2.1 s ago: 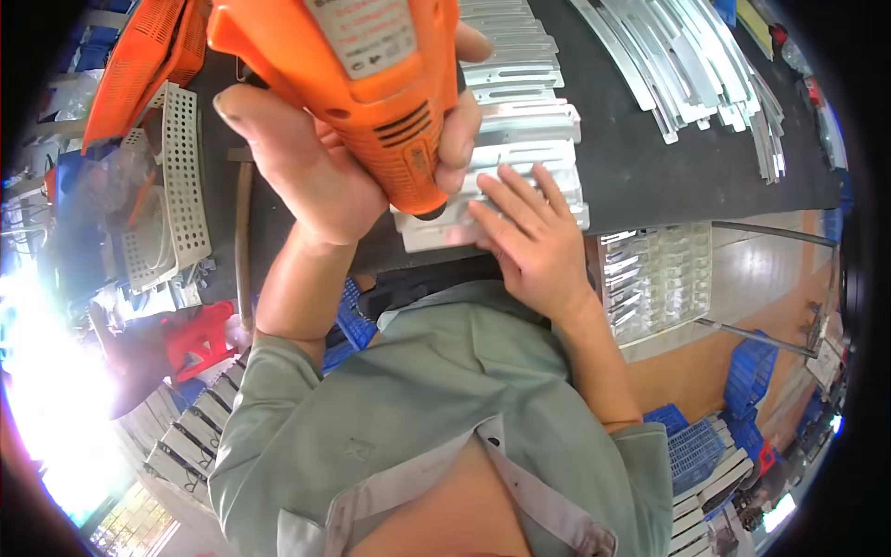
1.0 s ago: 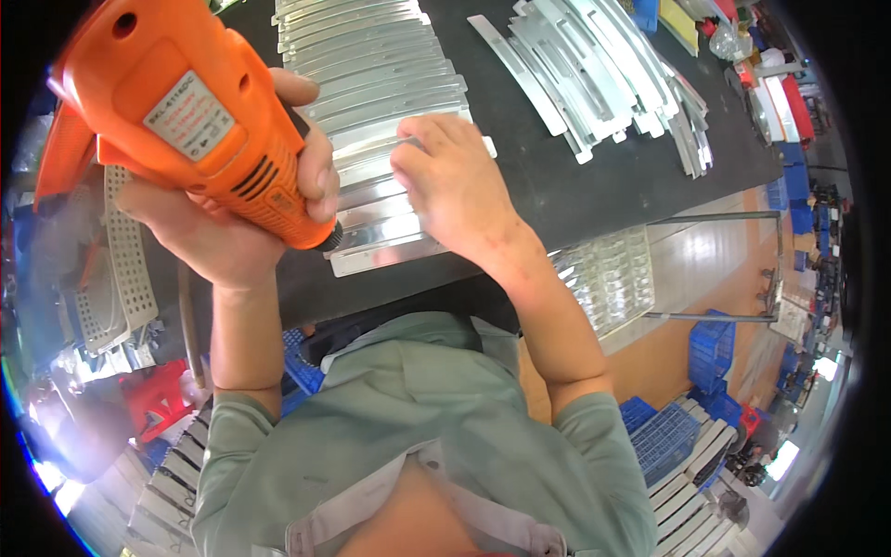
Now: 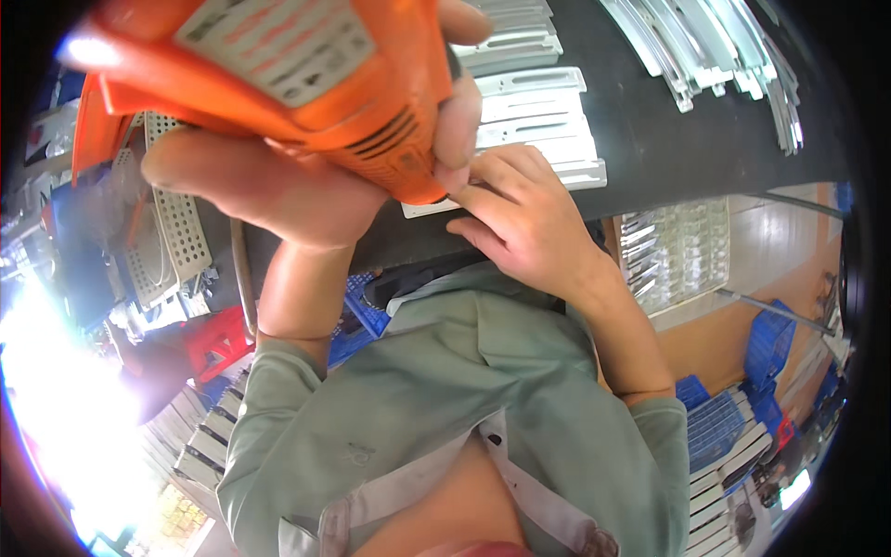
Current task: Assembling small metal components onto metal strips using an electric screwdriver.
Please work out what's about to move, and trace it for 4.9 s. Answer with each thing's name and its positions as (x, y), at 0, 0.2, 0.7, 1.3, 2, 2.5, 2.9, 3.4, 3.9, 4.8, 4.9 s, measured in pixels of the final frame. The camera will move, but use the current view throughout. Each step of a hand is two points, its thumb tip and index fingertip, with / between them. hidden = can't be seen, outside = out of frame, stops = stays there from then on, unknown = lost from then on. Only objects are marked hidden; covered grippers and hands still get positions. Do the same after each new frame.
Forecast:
orange electric screwdriver: (313, 91) (331, 94) (291, 65) outside outside outside outside outside outside outside outside
row of metal strips: (518, 63) (518, 63) (518, 63) (518, 63) (518, 63) (408, 32) (302, 2) (446, 12) (442, 17) (463, 5) (458, 8)
left hand: (123, 270)/outside (133, 284)/outside (128, 255)/outside outside outside outside outside outside outside outside/(315, 5) (405, 20)/(345, 16)
right hand: (463, 224)/(459, 197) (458, 214)/(455, 194) (458, 217)/(460, 193) (492, 92)/(474, 55) (509, 52)/(511, 48) (477, 197)/(435, 80) (573, 77)/(453, 6) unknown

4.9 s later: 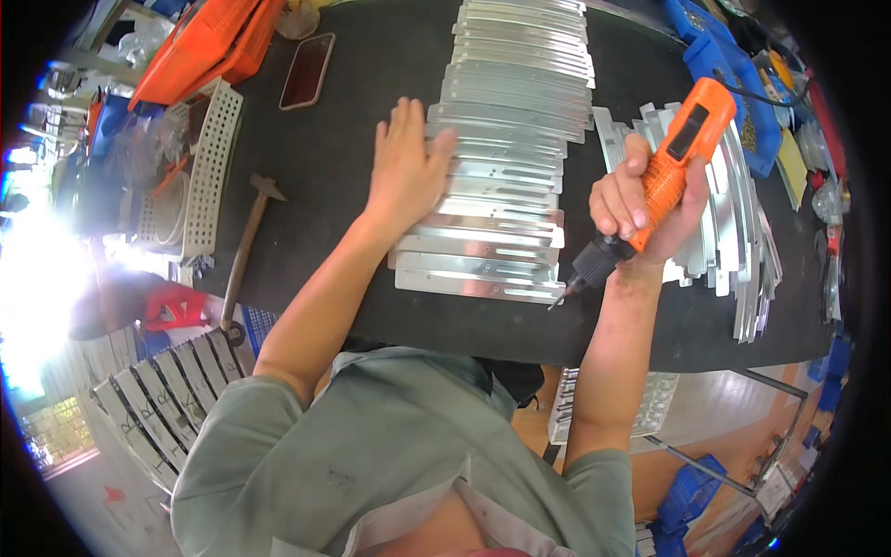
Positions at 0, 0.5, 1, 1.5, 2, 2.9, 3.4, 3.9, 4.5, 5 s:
orange electric screwdriver: (668, 170) (678, 182) (675, 181) (657, 174) (639, 164) (510, 250) (505, 263) (442, 238) (434, 256) (500, 257)
row of metal strips: (501, 139) (515, 140) (521, 125) (511, 124) (502, 133) (533, 189) stops
left hand: (453, 136)/(411, 103) (489, 249)/(461, 180) (510, 248)/(450, 184) outside outside (513, 333)/(554, 146) (578, 357)/(643, 228) (511, 276)/(543, 216) (504, 288)/(524, 252) (346, 333)/(583, 170)
right hand: (705, 160)/(639, 164) (718, 164)/(658, 161) (713, 170)/(651, 172) (686, 165)/(626, 167) (644, 163)/(587, 160) (454, 332)/(496, 269) (498, 327)/(525, 289) (483, 290)/(489, 288) (479, 287)/(485, 287) (478, 285)/(490, 284)

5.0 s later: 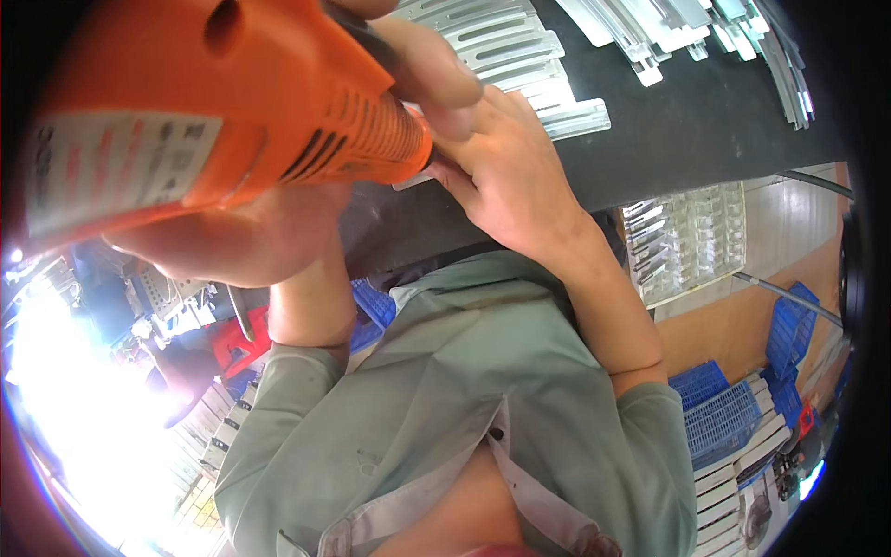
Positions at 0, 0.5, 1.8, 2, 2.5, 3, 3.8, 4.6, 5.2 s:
orange electric screwdriver: (230, 111) (198, 166) (173, 142) (177, 140) (150, 151) (181, 98) (217, 94) (197, 83) (217, 45)
left hand: (97, 322)/outside (192, 294)/(349, 110) (122, 330)/(263, 50) (113, 322)/(283, 68) (87, 330)/(178, 40) (70, 253)/(247, 12) (64, 235)/(235, 14) (42, 190)/outside (44, 155)/outside
right hand: (434, 164)/(445, 155) (430, 166)/(440, 159) (437, 130)/(427, 142) (422, 139)/(423, 139) (399, 152)/(422, 155) (467, 68)/(445, 78) (427, 118)/(415, 110) (396, 124)/(413, 122) (434, 56)/(417, 72)

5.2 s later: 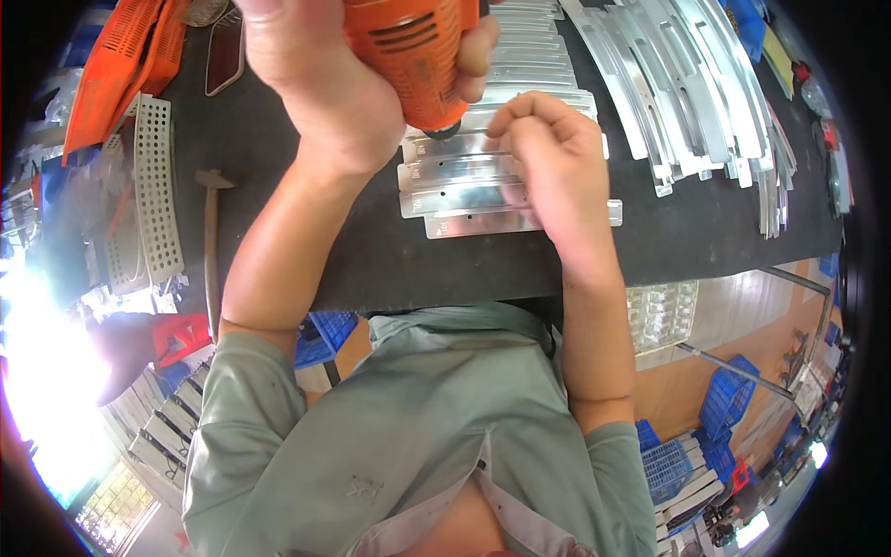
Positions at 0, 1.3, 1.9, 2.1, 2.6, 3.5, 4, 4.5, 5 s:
orange electric screwdriver: (411, 42) (419, 44) (430, 50) (367, 30) (404, 15) outside outside outside outside
left hand: (100, 32)/outside (68, 88)/outside (88, 79)/outside unknown
right hand: (514, 127)/(493, 135) (475, 143)/(469, 140) (449, 148)/(461, 148) (449, 144)/(454, 143) (493, 109)/(477, 118) (525, 69)/(518, 69) (464, 106)/(467, 96) (456, 92)/(466, 90) (493, 70)/(483, 74)

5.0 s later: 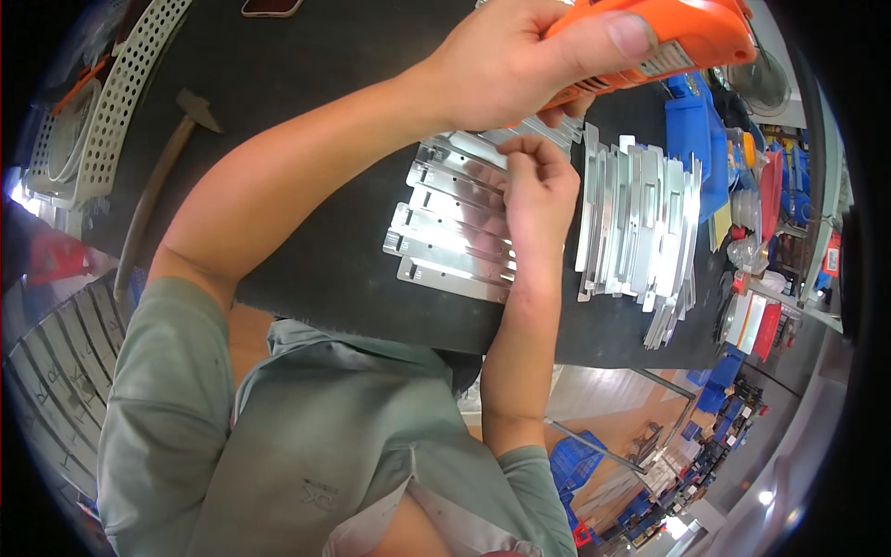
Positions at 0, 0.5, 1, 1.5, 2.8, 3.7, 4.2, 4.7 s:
orange electric screwdriver: (626, 58) (575, 70) (537, 48) (555, 47) (573, 37) (569, 2) (556, 5) outside
left hand: (641, 17)/(616, 84) outside/(604, 82) outside/(612, 15) outside/(591, 34) outside/(603, 30) outside/(589, 1) outside outside/(566, 8)
right hand: (511, 156)/(500, 154) (465, 151)/(463, 145) (455, 134)/(454, 129) (499, 130)/(483, 129) (498, 104)/(487, 99) (471, 101)/(468, 102) (509, 102)/(495, 101) (509, 100)/(499, 98)

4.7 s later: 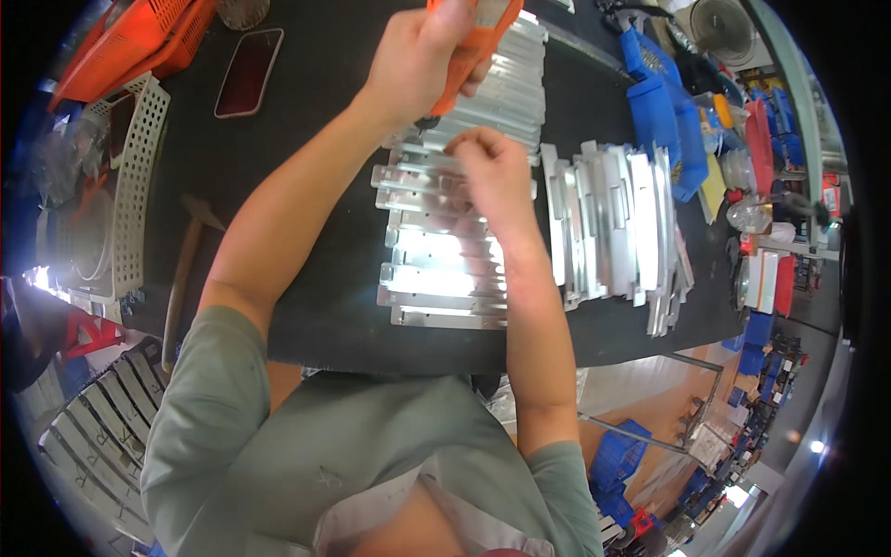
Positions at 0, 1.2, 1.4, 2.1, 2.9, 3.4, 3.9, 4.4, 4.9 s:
orange electric screwdriver: (473, 45) outside outside (508, 31) (503, 8) (495, 12) (508, 13) outside outside
left hand: outside/(485, 55) outside/(486, 30) outside/(484, 28) (491, 17)/(501, 59) outside/(514, 14) outside/(506, 21) outside/(505, 33) outside/(520, 1) outside/(514, 18)
right hand: (461, 150)/(453, 150) (421, 149)/(425, 146) (447, 135)/(451, 137) (447, 140)/(446, 135) (474, 112)/(469, 112) (462, 121)/(452, 121) (444, 125)/(444, 117) (439, 122)/(442, 114) (482, 102)/(477, 106)

